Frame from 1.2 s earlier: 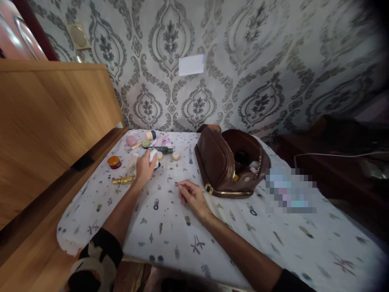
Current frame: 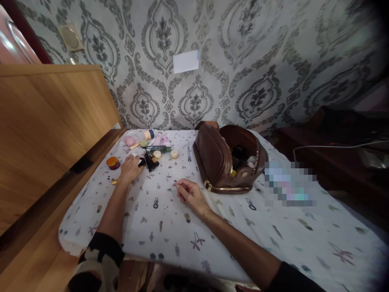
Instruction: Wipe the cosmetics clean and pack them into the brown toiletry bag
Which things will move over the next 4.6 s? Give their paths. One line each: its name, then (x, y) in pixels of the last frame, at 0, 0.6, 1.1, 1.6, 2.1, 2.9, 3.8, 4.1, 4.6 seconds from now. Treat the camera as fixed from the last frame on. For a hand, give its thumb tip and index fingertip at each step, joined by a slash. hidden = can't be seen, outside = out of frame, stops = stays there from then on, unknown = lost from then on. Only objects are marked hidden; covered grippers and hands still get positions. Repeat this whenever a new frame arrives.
white wipe: (147, 162) (168, 173) (182, 187) (178, 183) (181, 182) (180, 185) (182, 185) (189, 188) hidden
small jar with black lid: (142, 162) (174, 175) (189, 183) (188, 175) (188, 175) (188, 175) (189, 173) (224, 162) (255, 138)
left hand: (143, 165)/(140, 160) (175, 180)/(175, 171) (187, 176)/(188, 178) (179, 168)/(179, 173) (187, 176)/(185, 167) (183, 170)/(184, 171) (183, 170)/(185, 172) (191, 171)/(201, 166) (230, 157)/(231, 155)
right hand: (175, 185)/(174, 188) (174, 187)/(177, 171) (176, 187)/(183, 181) (180, 182)/(187, 173) (183, 183)/(185, 172) (182, 179)/(180, 173) (187, 178)/(190, 172) (222, 166)/(224, 157) (249, 147)/(251, 135)

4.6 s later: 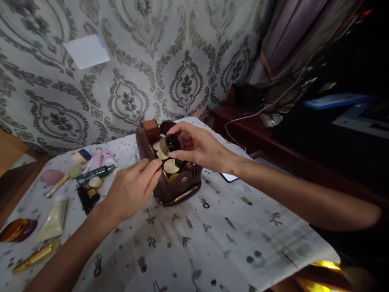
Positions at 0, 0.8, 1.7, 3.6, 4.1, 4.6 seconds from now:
small jar with black lid: (170, 144) hidden hidden hidden (172, 163) (172, 163)
left hand: (158, 172)/(163, 165) (150, 176)/(160, 164) (152, 176)/(159, 165) (153, 177)/(161, 164) stops
right hand: (168, 157)/(169, 139) (161, 179)/(157, 179) (165, 172)/(161, 173) unknown

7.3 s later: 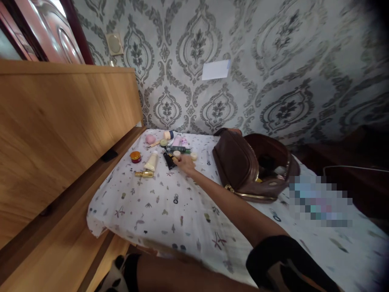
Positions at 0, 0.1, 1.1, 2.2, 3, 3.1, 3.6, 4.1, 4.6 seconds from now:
white wipe: hidden hidden (194, 185) (192, 190) (203, 194) (201, 192) (197, 188) (194, 189) (201, 192)
black and gold cosmetic bottle: (175, 160) (176, 161) hidden (201, 178) (215, 174) (213, 174) stops
right hand: (174, 161)/(177, 163) (176, 161)/(179, 165) (204, 185)/(199, 187) (201, 186)/(196, 185) (210, 181)/(203, 185) (208, 184)/(201, 188) (200, 190)/(196, 194) (196, 195)/(197, 194) (202, 185)/(202, 185)

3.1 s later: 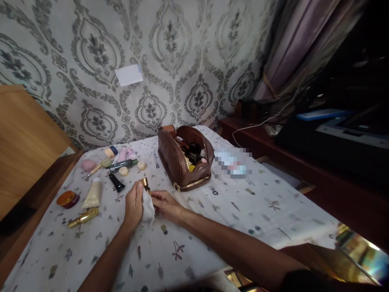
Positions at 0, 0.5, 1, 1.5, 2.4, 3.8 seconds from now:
white wipe: (147, 207) (142, 206) (139, 208) (148, 207) (147, 208) (145, 205)
black and gold cosmetic bottle: (146, 187) (146, 186) (146, 186) (146, 186) (152, 189) (154, 189)
left hand: (141, 183)/(146, 190) (138, 182)/(140, 190) (137, 180)/(137, 194) (150, 186)/(151, 184) (146, 184)/(150, 198) (142, 178)/(145, 189)
right hand: (145, 199)/(146, 203) (140, 210)/(143, 212) (139, 217)/(144, 211) (145, 200)/(149, 197) (148, 191)/(148, 185) (158, 190)/(158, 185)

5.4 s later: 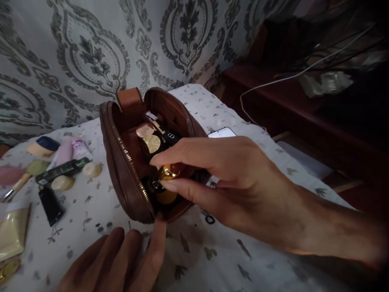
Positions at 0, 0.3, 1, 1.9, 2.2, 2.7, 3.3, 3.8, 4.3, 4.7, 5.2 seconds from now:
white wipe: hidden hidden (114, 238) outside outside (58, 269) (73, 228) (79, 227) (81, 223) (24, 243) outside
black and gold cosmetic bottle: (165, 176) (154, 188) hidden hidden hidden hidden hidden hidden hidden hidden hidden
dark green slim bottle: (63, 171) (63, 171) (63, 171) (63, 171) (63, 171) (63, 171) (63, 171) (63, 171) (58, 172) (28, 199) (49, 261)
right hand: (167, 177)/(152, 177) (156, 189)/(160, 201) (157, 200)/(164, 217) outside unknown

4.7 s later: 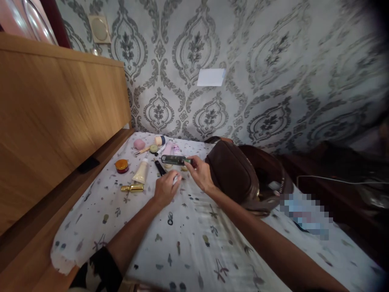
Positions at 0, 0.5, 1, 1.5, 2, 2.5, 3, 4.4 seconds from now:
white wipe: (176, 178) (192, 200) (193, 192) (179, 184) (170, 180) (171, 183) (190, 193) (184, 192)
dark green slim bottle: (176, 161) (188, 194) (193, 197) (186, 193) (185, 193) (186, 193) (188, 194) (188, 200)
left hand: (179, 176)/(180, 179) (197, 197)/(197, 193) (200, 191)/(198, 191) (187, 181)/(185, 184) (177, 177)/(176, 182) (178, 178)/(177, 183) (198, 190)/(195, 195) (191, 188)/(186, 197)
right hand: (186, 162)/(186, 161) (199, 200)/(196, 194) (194, 203)/(194, 194) (195, 203)/(194, 194) (200, 202)/(197, 195) (199, 199)/(198, 193) (197, 204)/(196, 199) (196, 204)/(195, 198)

